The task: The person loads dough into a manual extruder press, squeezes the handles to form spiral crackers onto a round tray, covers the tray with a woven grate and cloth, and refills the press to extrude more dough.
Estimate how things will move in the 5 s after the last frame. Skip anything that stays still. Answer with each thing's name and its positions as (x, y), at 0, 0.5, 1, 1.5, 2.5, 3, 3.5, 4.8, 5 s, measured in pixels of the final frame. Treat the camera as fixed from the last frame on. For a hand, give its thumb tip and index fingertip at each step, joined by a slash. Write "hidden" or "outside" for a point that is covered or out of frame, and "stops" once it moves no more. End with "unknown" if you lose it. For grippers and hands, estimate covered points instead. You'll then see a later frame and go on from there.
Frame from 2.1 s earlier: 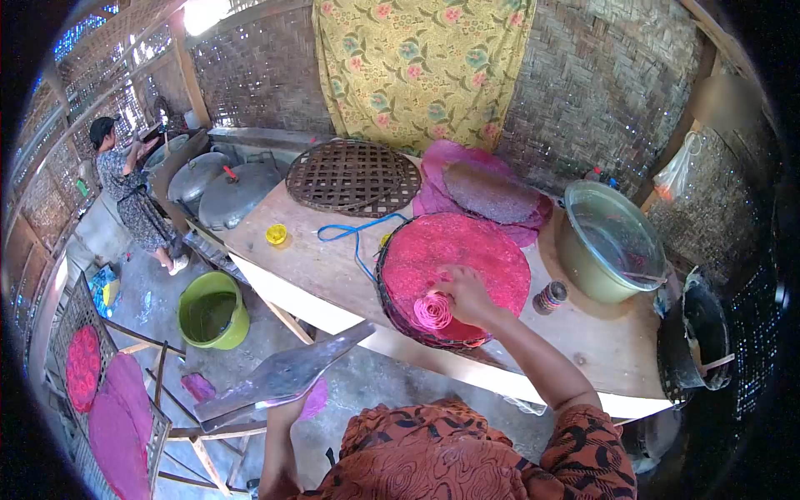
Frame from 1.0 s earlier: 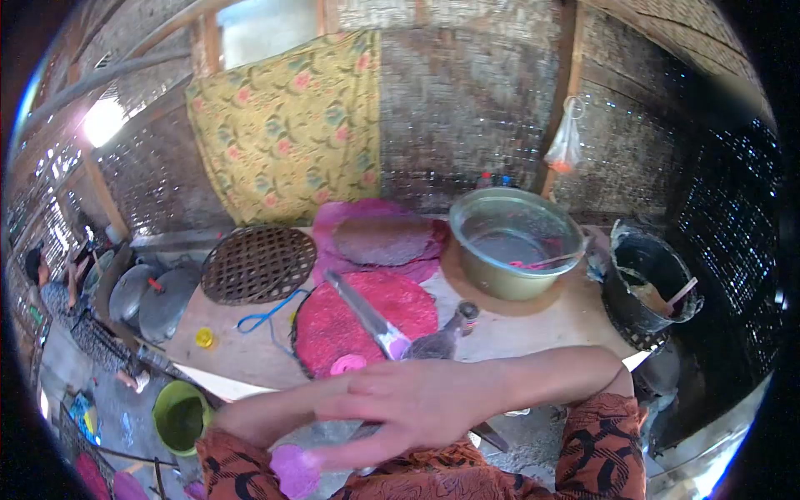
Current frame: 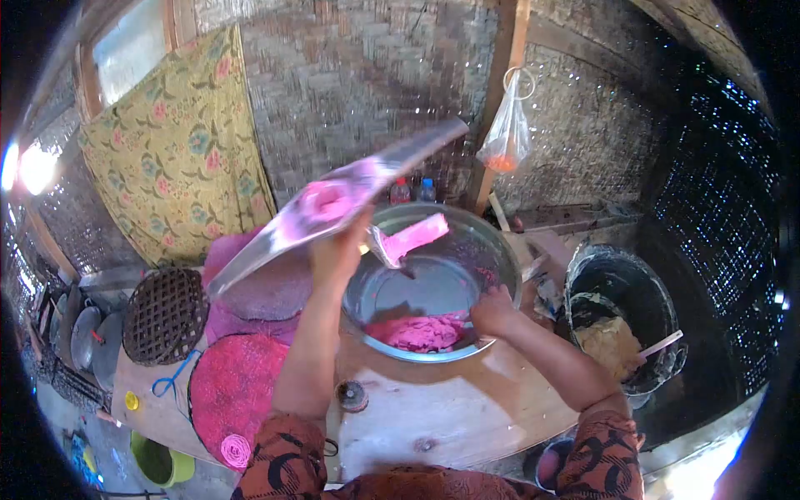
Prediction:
wooden press handle with brass barrel: (330, 203) (382, 210) (378, 220) (375, 167) (359, 222) (365, 235) (379, 234) (366, 228) (359, 235)
wooden press handle with plunger: (390, 246) (399, 248) (402, 250) (409, 209) (285, 301) (269, 300) (271, 298) (293, 305) (277, 311)
dough-coated flat spatula: (465, 319) (446, 308) (404, 325) (487, 294) (521, 255) (503, 261) (490, 272) (431, 275) (445, 255)
left hand: (364, 210)/(351, 193) (386, 213)/(390, 201) (400, 228)/(393, 214) (398, 183)/(395, 168) (395, 244)/(387, 224) (394, 253)/(381, 228) (403, 253)/(388, 220) (385, 241)/(374, 223) (377, 245)/(360, 220)
right hand: (476, 318)/(479, 312) (475, 323)/(471, 312) (417, 335)/(417, 331) (549, 311)/(533, 309) (587, 289)/(571, 255) (573, 285)/(554, 256) (550, 297)/(534, 272) (469, 316)/(465, 284) (479, 309)/(472, 279)

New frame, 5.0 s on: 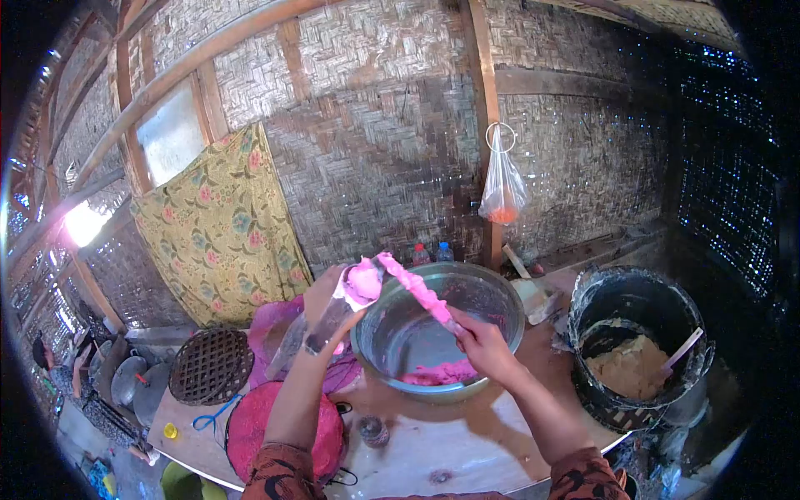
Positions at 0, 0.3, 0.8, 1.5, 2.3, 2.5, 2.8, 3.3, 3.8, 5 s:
wooden press handle with brass barrel: (358, 285) (340, 290) (199, 305) (218, 435) (169, 436) (167, 427) (213, 431) (189, 424) (193, 425) (200, 398)
wooden press handle with plunger: (298, 340) (282, 345) (271, 389) (203, 409) (218, 415) (168, 400) (216, 407) (190, 404) (195, 409) (199, 382)
dough-coated flat spatula: (422, 294) (384, 318) (471, 360) stops
left hand: (371, 291)/(358, 274) (354, 294)/(340, 277) (210, 329)/(211, 322) (221, 438)/(227, 427) (128, 400)/(147, 369) (119, 355)/(136, 337) (181, 375)/(190, 369) (160, 375)/(164, 374) (161, 380)/(167, 380) (168, 364)/(173, 363)
right hand: (456, 335)/(447, 311) (431, 349)/(421, 329) (347, 386)/(341, 383) (200, 433)/(205, 374) (241, 455)/(218, 477) (234, 441)/(218, 470) (219, 420)/(238, 449) (197, 422)/(216, 439) (209, 428)/(224, 443) (203, 390)/(220, 410)

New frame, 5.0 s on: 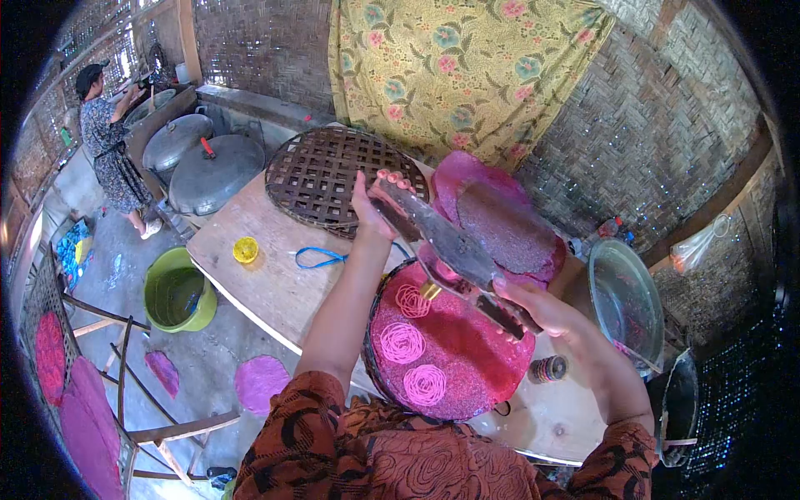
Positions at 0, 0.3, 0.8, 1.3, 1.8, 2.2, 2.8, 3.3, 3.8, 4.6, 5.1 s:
wooden press handle with brass barrel: (442, 272) (430, 270) (423, 257) (458, 243) (465, 242) (467, 256) (502, 256) (508, 252) (502, 258) (536, 293) (534, 298)
wooden press handle with plunger: (458, 247) (446, 249) (439, 242) (470, 228) (477, 226) (478, 241) (513, 241) (519, 240) (512, 246) (544, 279) (543, 284)
left hand: (355, 170)/(378, 177) (346, 165)/(371, 174) (352, 157)/(376, 169) (387, 159)/(405, 169) (389, 151)/(407, 162) (396, 171)/(414, 184) (435, 172)/(450, 185) (443, 161)/(456, 175) (446, 168)/(456, 188) (473, 192)/(484, 214) (479, 193)/(486, 215)
right hand: (500, 280)/(486, 312) (489, 286)/(480, 315) (476, 278)/(465, 302) (505, 251)/(498, 283) (511, 252)/(507, 284) (508, 268)/(505, 291) (543, 261)/(535, 289) (549, 258)/(545, 292) (537, 274)/(531, 294) (580, 293)/(574, 331) (576, 301)/(574, 342)

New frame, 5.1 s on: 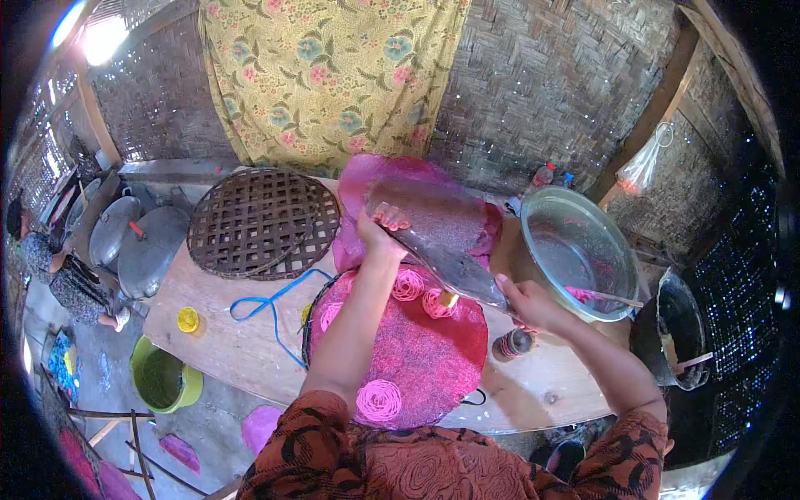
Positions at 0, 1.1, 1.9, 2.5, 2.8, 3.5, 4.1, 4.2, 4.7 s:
wooden press handle with brass barrel: (452, 287) (445, 256) (382, 269) (422, 418) (566, 366) (639, 230) (589, 201) (586, 199) (573, 210)
wooden press handle with plunger: (458, 270) (442, 242) (381, 253) (440, 419) (566, 470) (655, 214) (604, 215) (601, 210) (595, 216)
dough-coated flat spatula: (608, 297) (608, 297) (608, 297) (608, 297) (608, 297) (608, 297) (607, 273) (598, 281) (566, 284)
left hand: (364, 197)/(376, 218) (353, 204)/(358, 221) (230, 160)/(245, 189) (475, 405)/(489, 391) (578, 416)/(591, 406) (656, 229)/(650, 203) (600, 208)/(596, 198) (595, 208)/(594, 198) (584, 218)/(584, 207)
right hand: (500, 277)/(516, 318) (468, 268)/(449, 284) (447, 281)/(441, 272) (490, 384)/(489, 386) (562, 471)/(539, 441) (687, 219)/(675, 214) (626, 277)/(623, 278) (615, 288)/(610, 289) (579, 297)/(576, 294)

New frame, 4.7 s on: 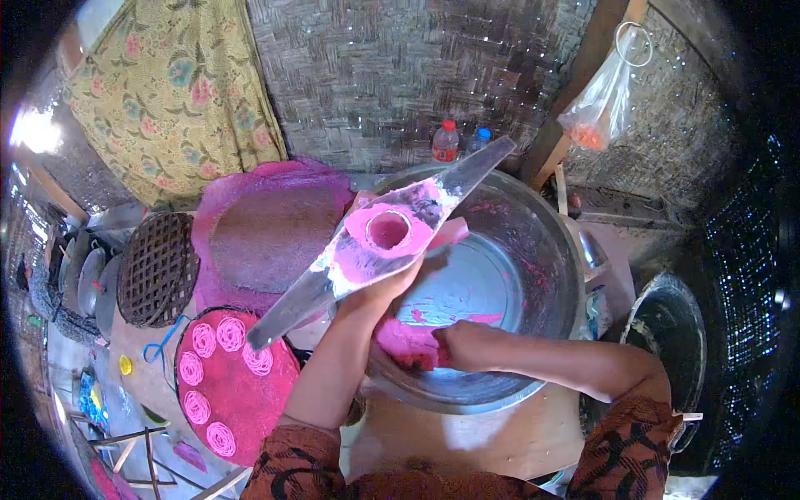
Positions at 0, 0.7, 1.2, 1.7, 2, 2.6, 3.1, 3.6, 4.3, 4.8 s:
wooden press handle with brass barrel: (385, 235) (590, 324) (478, 388) (421, 301) (442, 287) hidden (169, 421) (188, 475) (152, 371) (151, 367)
wooden press handle with plunger: (448, 234) (333, 312) (190, 403) (206, 407) (207, 388) outside outside (157, 479) (145, 359) (144, 348)
dough-coated flat spatula: (422, 335) (719, 445) outside outside (541, 433) (462, 391) stops
left hand: (421, 242)/(413, 224) (605, 373)/(648, 291) (490, 416)/(510, 350) (466, 322)/(450, 259) (419, 270)/(394, 231) unknown

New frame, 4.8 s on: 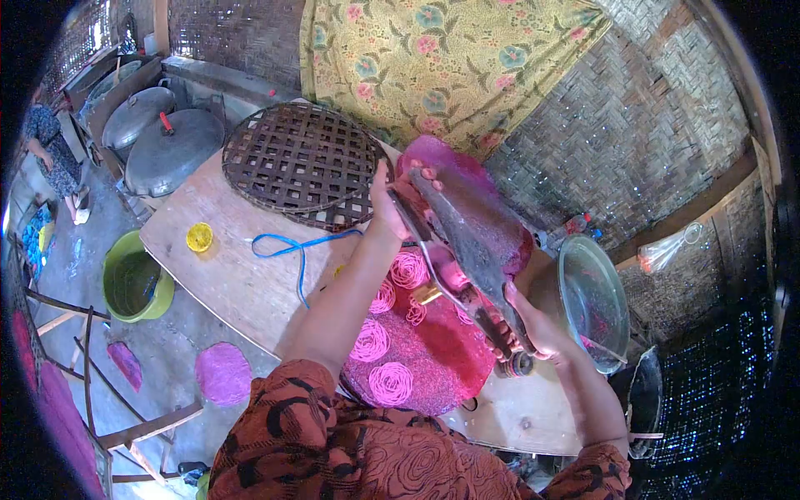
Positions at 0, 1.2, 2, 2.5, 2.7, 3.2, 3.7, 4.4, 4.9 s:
wooden press handle with brass barrel: (444, 278) (445, 299) (458, 336) (447, 340) (456, 326) (475, 314) (481, 318) (487, 315) (468, 431)
wooden press handle with plunger: (475, 256) (477, 283) (482, 320) (465, 328) (478, 314) (494, 298) (497, 303) (512, 297) (458, 418)
left hand: (382, 161)/(415, 168) (381, 170)/(411, 188) (388, 211)/(416, 229) (388, 225)/(407, 242) (401, 197)/(420, 221) (411, 197)/(431, 215) (419, 198)/(432, 222) (413, 201)/(447, 213) (477, 462)/(489, 432)
right hand: (515, 286)/(489, 320) (515, 313)/(481, 344) (521, 352)/(503, 385) (500, 353)/(488, 379) (516, 338)/(492, 366) (526, 321)/(515, 352) (527, 329)/(521, 361) (549, 321)/(537, 361) (506, 389)/(499, 384)

